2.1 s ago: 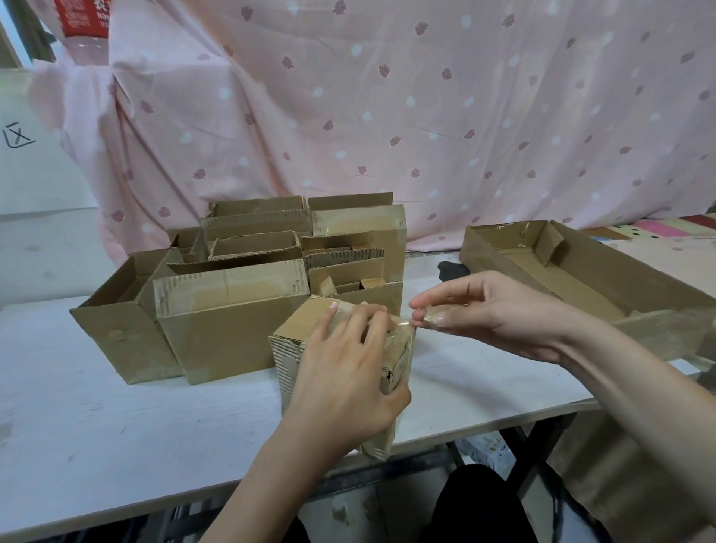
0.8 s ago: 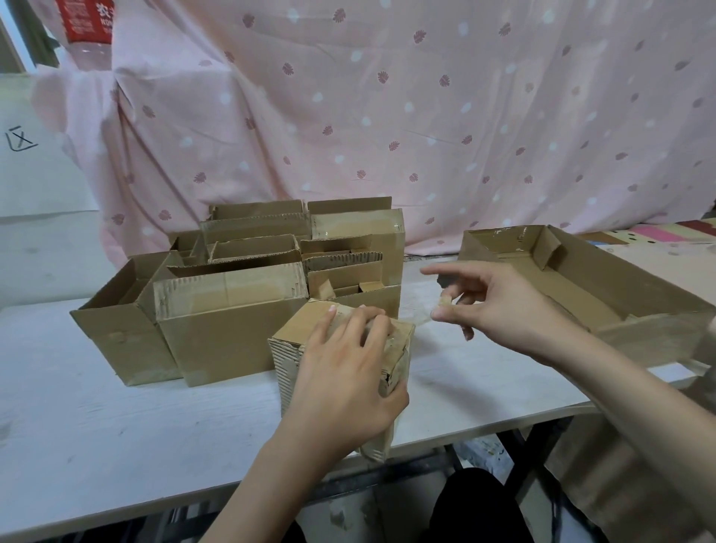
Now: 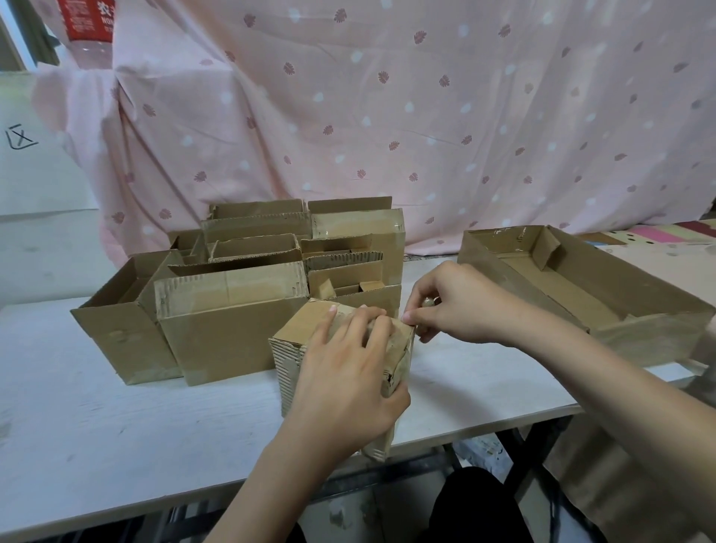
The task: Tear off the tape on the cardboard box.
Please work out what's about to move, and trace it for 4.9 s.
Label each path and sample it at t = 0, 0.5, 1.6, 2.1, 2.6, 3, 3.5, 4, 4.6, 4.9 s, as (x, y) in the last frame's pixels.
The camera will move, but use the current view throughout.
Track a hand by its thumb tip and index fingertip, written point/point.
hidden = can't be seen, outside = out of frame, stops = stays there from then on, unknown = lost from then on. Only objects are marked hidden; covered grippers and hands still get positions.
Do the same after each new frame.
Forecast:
small cardboard box: (340, 372) (339, 372) (397, 366) (436, 350) (440, 344) (440, 344) (436, 342) (434, 342) (428, 344) (406, 343)
strip of clear tape: (414, 320) hidden (491, 289) (580, 293) hidden hidden hidden hidden hidden hidden
left hand: (402, 385)/(388, 337) (405, 384)/(383, 339) (441, 366)/(435, 295) (481, 349)/(468, 286) (484, 342)/(470, 280) (485, 342)/(469, 281) (479, 338)/(465, 278) (476, 337)/(461, 277) (472, 339)/(437, 266) (456, 353)/(422, 264)
right hand: (405, 314)/(413, 325) (443, 306)/(423, 303) (499, 283)/(494, 278) (593, 290)/(582, 293) (578, 319)/(576, 312) (581, 316)/(571, 317) (571, 308)/(568, 312) (562, 302)/(575, 301) (505, 256)/(494, 260) (454, 293)/(440, 284)

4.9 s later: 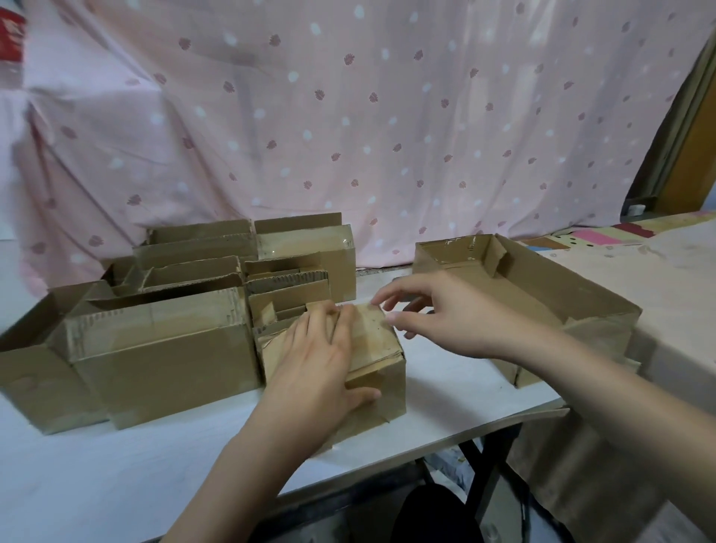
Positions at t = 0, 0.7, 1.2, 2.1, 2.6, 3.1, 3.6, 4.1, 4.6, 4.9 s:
small cardboard box: (339, 369) (306, 383) (308, 386) (304, 380) (300, 380) (295, 382) (296, 382) (277, 377) (278, 379) (295, 371)
strip of clear tape: hidden (345, 365) (346, 369) (345, 352) (342, 346) (343, 355) (362, 348) (370, 345) (366, 336) (370, 313)
left hand: (390, 376)/(354, 286) (338, 441)/(312, 338) (338, 446)/(319, 338) (329, 426)/(312, 333) (335, 405)/(310, 316) (340, 386)/(316, 305) (341, 385)/(314, 303) (311, 379)/(279, 298) (307, 384)/(306, 313) (295, 382)/(274, 321)
right hand: (384, 314)/(371, 306) (349, 358)/(353, 354) (351, 348)/(355, 357) (340, 336)/(337, 342) (343, 335)/(341, 342) (344, 349)/(336, 353) (367, 344)/(373, 353) (399, 320)/(398, 318) (380, 316)/(366, 309) (387, 294)/(373, 287)

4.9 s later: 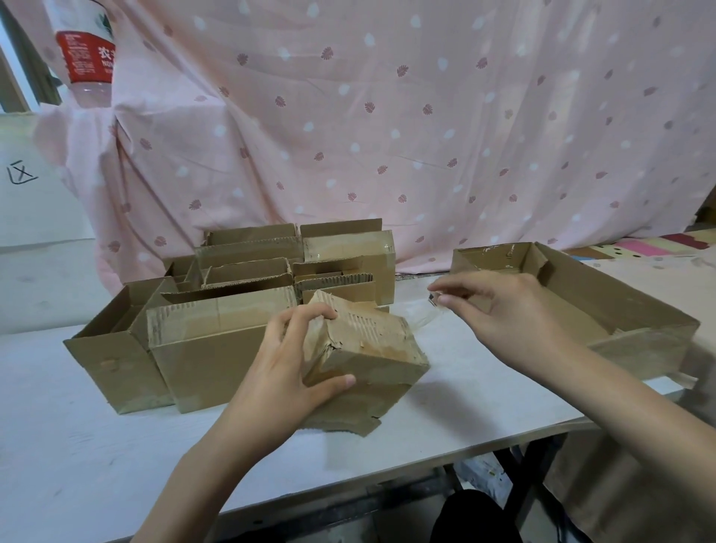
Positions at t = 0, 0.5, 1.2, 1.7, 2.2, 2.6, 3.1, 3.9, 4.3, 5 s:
small cardboard box: (356, 364) (362, 379) stops
strip of clear tape: (425, 313) (417, 311) (420, 311) (431, 322) (416, 313) (423, 321) (432, 341) (431, 327) stops
left hand: (355, 375)/(338, 317) (350, 387)/(328, 320) (392, 365)/(381, 300) (395, 370)/(389, 310) stops
right hand: (442, 296)/(429, 289) (438, 294)/(420, 291) (434, 291)/(422, 282) (430, 309)/(427, 321) (426, 300)/(418, 255) (436, 329)/(430, 323) (446, 324)/(434, 316) (431, 323)/(434, 331) (437, 312)/(409, 298) (422, 349)/(439, 329)

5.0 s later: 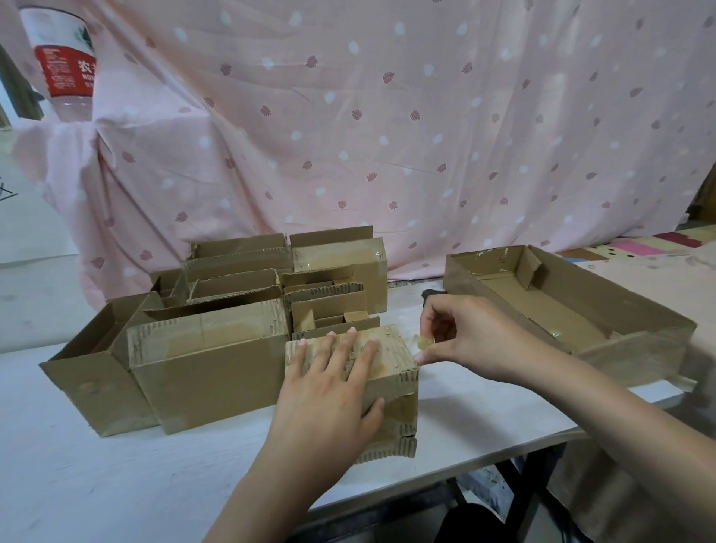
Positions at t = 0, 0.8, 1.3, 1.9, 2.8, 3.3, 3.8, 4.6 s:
small cardboard box: (356, 392) (357, 395) (345, 393) (355, 389) (372, 387) (425, 378) (447, 368) (448, 366)
strip of clear tape: (422, 343) (422, 358) (408, 346) (404, 348) (446, 337) (518, 313) (563, 304) hidden
left hand: (387, 389)/(378, 324) (375, 406)/(365, 358) (359, 393)/(353, 324) (360, 386)/(350, 319) (375, 379)/(350, 311) (444, 355)/(427, 309) (468, 346)/(451, 303) (459, 345)/(444, 291)
right hand: (413, 362)/(429, 340) (419, 374)/(429, 359) (402, 356)/(418, 348) (402, 344)/(411, 339) (448, 331)/(435, 329) (514, 315)/(520, 288) (569, 304)/(557, 299) (543, 327)/(555, 334)

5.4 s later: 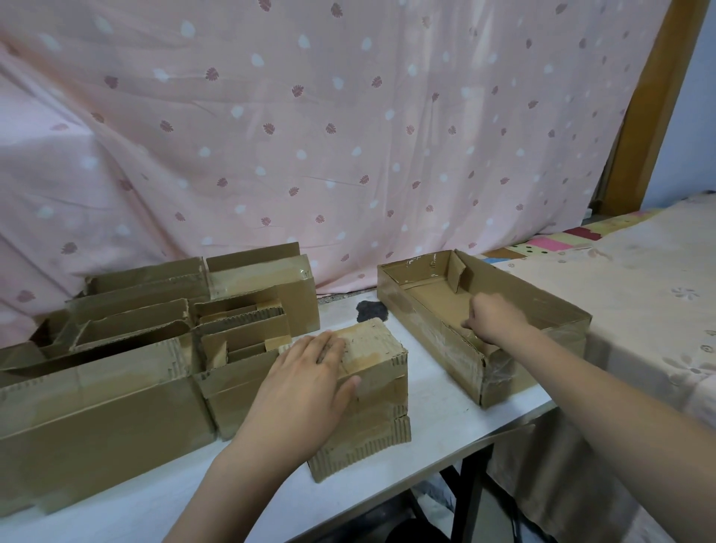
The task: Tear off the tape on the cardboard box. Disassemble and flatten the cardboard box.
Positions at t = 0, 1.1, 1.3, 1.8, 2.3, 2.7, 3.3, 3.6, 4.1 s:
small cardboard box: (349, 395) (324, 437) (321, 439) (328, 437) (324, 441) (329, 438) (341, 428) (343, 422) (311, 424)
left hand: (359, 365)/(346, 320) (313, 391)/(315, 382) (308, 395)/(309, 375) (324, 391)/(302, 348) (326, 402)/(295, 373) (263, 369)/(261, 335) (304, 398)/(267, 320) (317, 407)/(275, 356) (280, 406)/(234, 387)
right hand: (463, 321)/(480, 324) (315, 363)/(338, 349) (297, 385)/(330, 354) (312, 381)/(330, 343) (350, 344)/(346, 354) (368, 355)/(357, 360) (372, 348)/(364, 354) (329, 351)/(304, 361) (309, 407)/(381, 291)

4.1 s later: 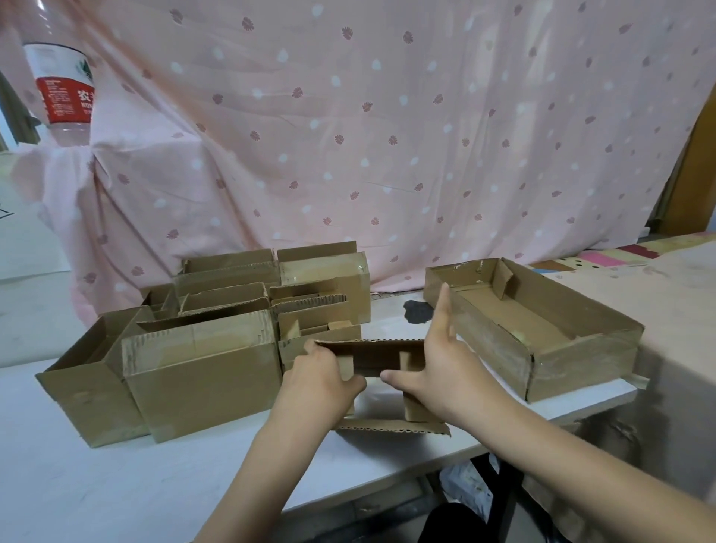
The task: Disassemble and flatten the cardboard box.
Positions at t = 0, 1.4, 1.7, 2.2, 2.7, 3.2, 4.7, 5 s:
small cardboard box: (380, 386) (378, 378) (378, 421) (380, 414) (411, 423) (431, 398) (409, 374) (409, 373)
left hand: (353, 371)/(313, 352) (331, 349)/(341, 387) (338, 371)/(342, 402) (341, 400)/(330, 398) (348, 439)/(336, 428) (422, 413)/(426, 381) (405, 371)/(395, 348) (405, 372)/(393, 350)
right hand: (380, 371)/(448, 278) (424, 334)/(415, 355) (430, 393)/(425, 400) (406, 361)/(402, 382) (441, 388)/(440, 378) (431, 345)/(418, 328) (421, 364)/(418, 346) (426, 365)/(441, 347)

